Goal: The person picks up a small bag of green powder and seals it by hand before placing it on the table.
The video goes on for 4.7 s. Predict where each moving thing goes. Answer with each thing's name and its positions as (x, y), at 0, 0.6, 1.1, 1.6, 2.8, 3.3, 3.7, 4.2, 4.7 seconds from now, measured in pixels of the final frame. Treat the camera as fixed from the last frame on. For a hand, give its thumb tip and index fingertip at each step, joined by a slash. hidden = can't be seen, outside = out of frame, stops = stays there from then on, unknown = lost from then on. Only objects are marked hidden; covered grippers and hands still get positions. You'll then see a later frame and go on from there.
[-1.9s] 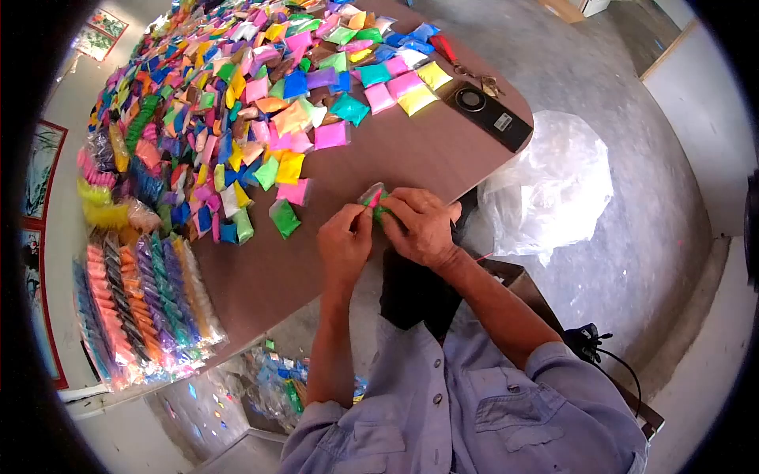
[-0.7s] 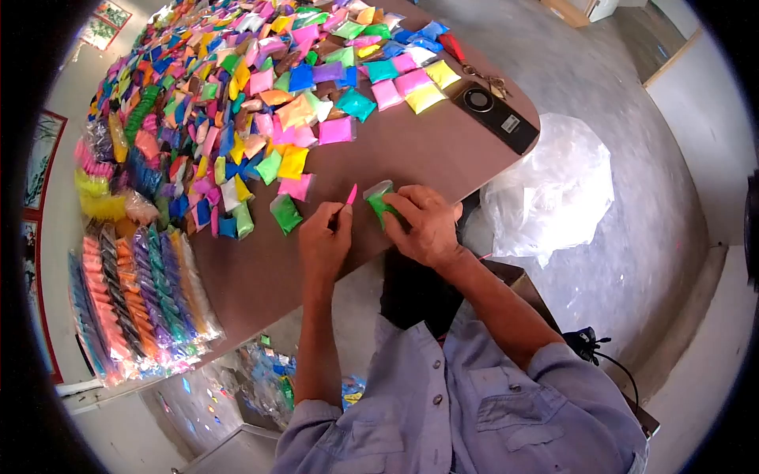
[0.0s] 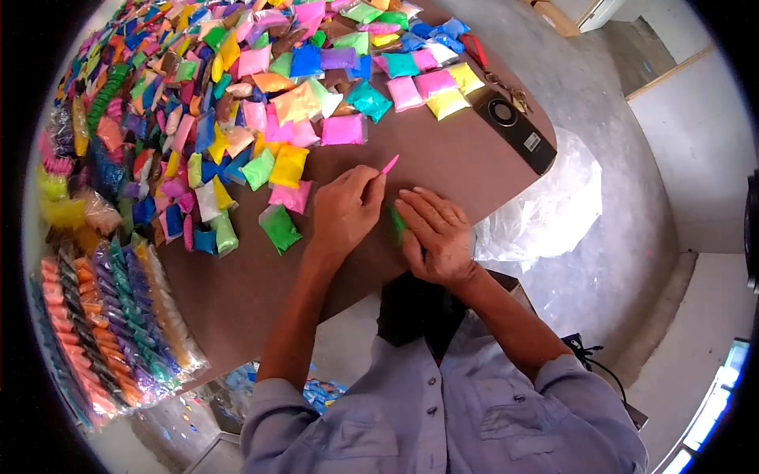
small bag of green powder: (397, 222) (391, 221) (390, 229) stops
right hand: (409, 230)/(402, 203) (403, 236)/(396, 206) (391, 259)/(391, 210) (389, 268)/(395, 212) (392, 263)/(390, 218) (394, 260)/(396, 213) (393, 262)/(389, 220) (395, 259)/(391, 215) (391, 260)/(391, 213)

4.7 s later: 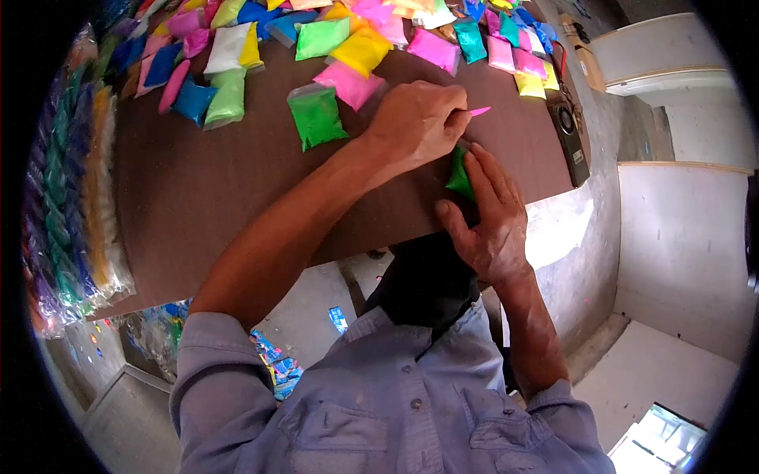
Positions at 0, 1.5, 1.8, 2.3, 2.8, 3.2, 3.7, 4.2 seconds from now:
small bag of green powder: (460, 173) (489, 171) (484, 169) (471, 168) (475, 169) (535, 173) (435, 111) (362, 117)
small pink plastic tool: (479, 111) (477, 109) (478, 110) (478, 110) (482, 116) (491, 139) hidden hidden
left hand: (469, 114)/(455, 112) (468, 112)/(455, 109) (467, 112)/(454, 111) (467, 113)/(454, 110) (471, 122)/(458, 118) (466, 152)/(467, 140) (501, 192)/(513, 173) (491, 186)/(504, 168)
right hand: (445, 208)/(472, 155) (509, 177)/(518, 162) (494, 190)/(509, 162) (460, 210)/(479, 169) (476, 202)/(485, 165) (534, 182)/(542, 160) (438, 111)/(437, 82) (359, 133)/(349, 77)

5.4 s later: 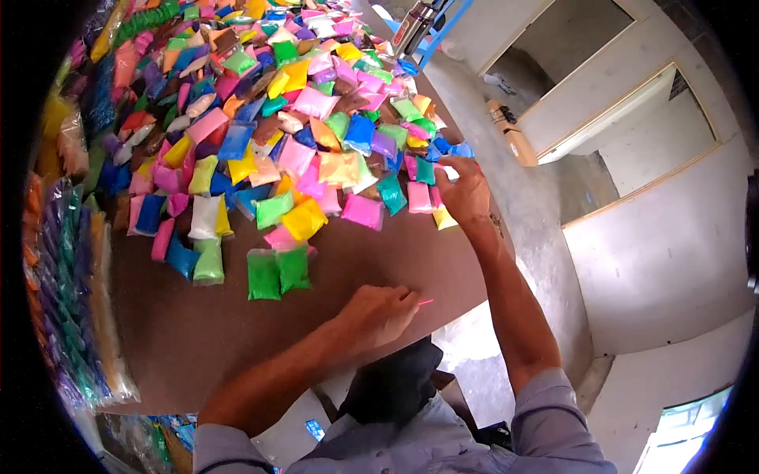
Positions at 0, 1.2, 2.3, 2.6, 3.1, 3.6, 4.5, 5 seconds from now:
small bag of green powder: hidden (457, 229) (421, 286) (415, 287) (417, 288) (421, 284) stops
left hand: (416, 310)/(412, 304) (409, 314)/(408, 301) (416, 291)/(406, 284) (412, 285)/(400, 282) (413, 293)/(402, 285) (418, 304)/(402, 293) stops
right hand: (438, 170)/(442, 161) (459, 235)/(459, 222) (430, 293)/(425, 284) (421, 283)/(412, 277) (432, 279)/(419, 279) stops

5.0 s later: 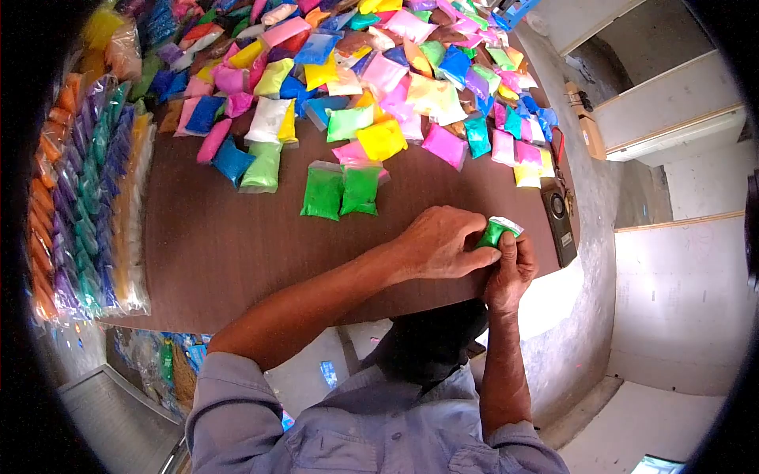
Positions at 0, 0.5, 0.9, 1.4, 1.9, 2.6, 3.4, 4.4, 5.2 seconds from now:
small bag of green powder: (497, 233) (495, 235) (489, 240) (488, 242) (483, 249) (487, 241) (493, 232) (494, 226) (445, 144)
left hand: (487, 256)/(469, 242) (487, 251)/(473, 237) (491, 242)/(469, 235) (490, 242)/(471, 236) (487, 232)/(473, 231) (486, 237)/(468, 232) (488, 243)/(472, 235) (490, 246)/(466, 234) (458, 159)/(448, 170)
right hand: (509, 236)/(498, 231) (508, 236)/(496, 233) (506, 235)/(494, 231) (505, 235)/(494, 230) (500, 235)/(493, 230) (503, 235)/(496, 229) (506, 235)/(497, 228) (509, 230)/(501, 222) (463, 126)/(449, 130)

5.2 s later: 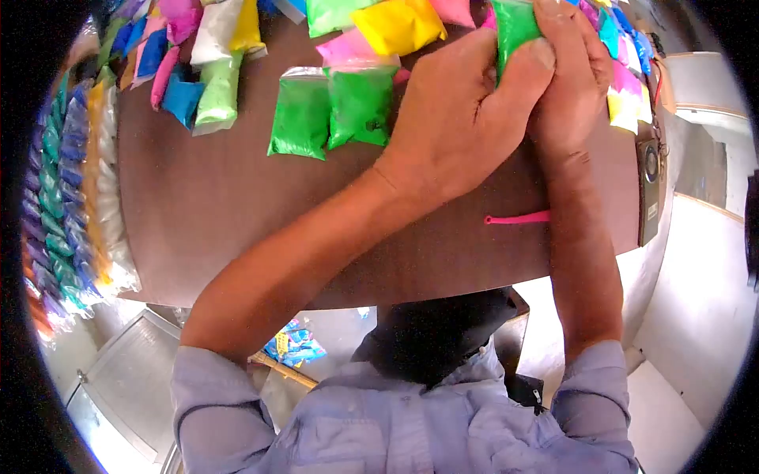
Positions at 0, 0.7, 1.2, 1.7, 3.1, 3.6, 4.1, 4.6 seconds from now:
small bag of green powder: (516, 30) (528, 52) (530, 70) (530, 76) (524, 47) (521, 47) (538, 62) (535, 73)
left hand: (541, 60)/(519, 78) (542, 22)/(525, 71) (532, 19)/(521, 67) (524, 15)/(516, 60) (542, 25)/(532, 60) (542, 25)/(534, 56) (536, 21)/(529, 49) (529, 17)/(527, 44)
right hand: (550, 2)/(523, 4) (545, 3)/(517, 1) (544, 11)/(520, 31) (542, 14)/(532, 44) (551, 5)/(525, 17) (557, 4)/(534, 10) (552, 3)/(523, 11) (542, 5)/(522, 23)

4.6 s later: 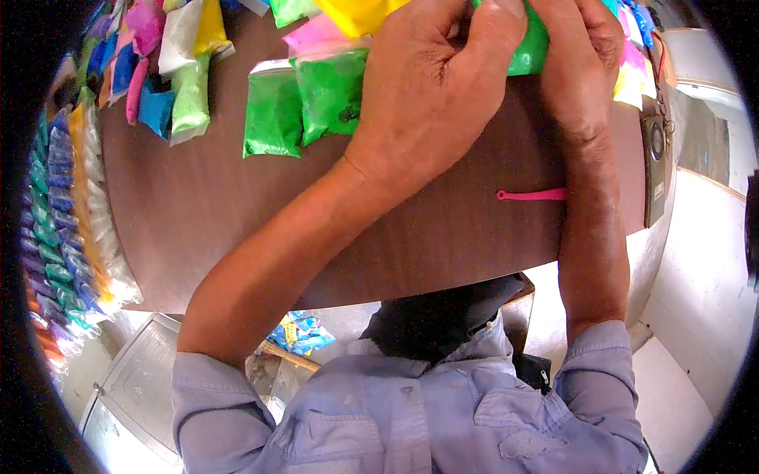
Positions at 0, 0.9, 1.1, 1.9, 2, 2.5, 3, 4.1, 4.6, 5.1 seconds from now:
small bag of green powder: (528, 45) (521, 51) (517, 52) (512, 51) (512, 52) (523, 56) (541, 55) (535, 49) (542, 47) (537, 51)
left hand: outside/(516, 13) outside/(512, 29) outside/(502, 23) outside/(494, 7) outside/(494, 5) (512, 5)/(511, 20) (531, 4)/(526, 28) (518, 25)/(513, 42) (545, 16)/(523, 62) (536, 2)/(522, 39)
right hand: outside outside outside outside/(514, 6) outside/(514, 6) outside outside outside outside outside

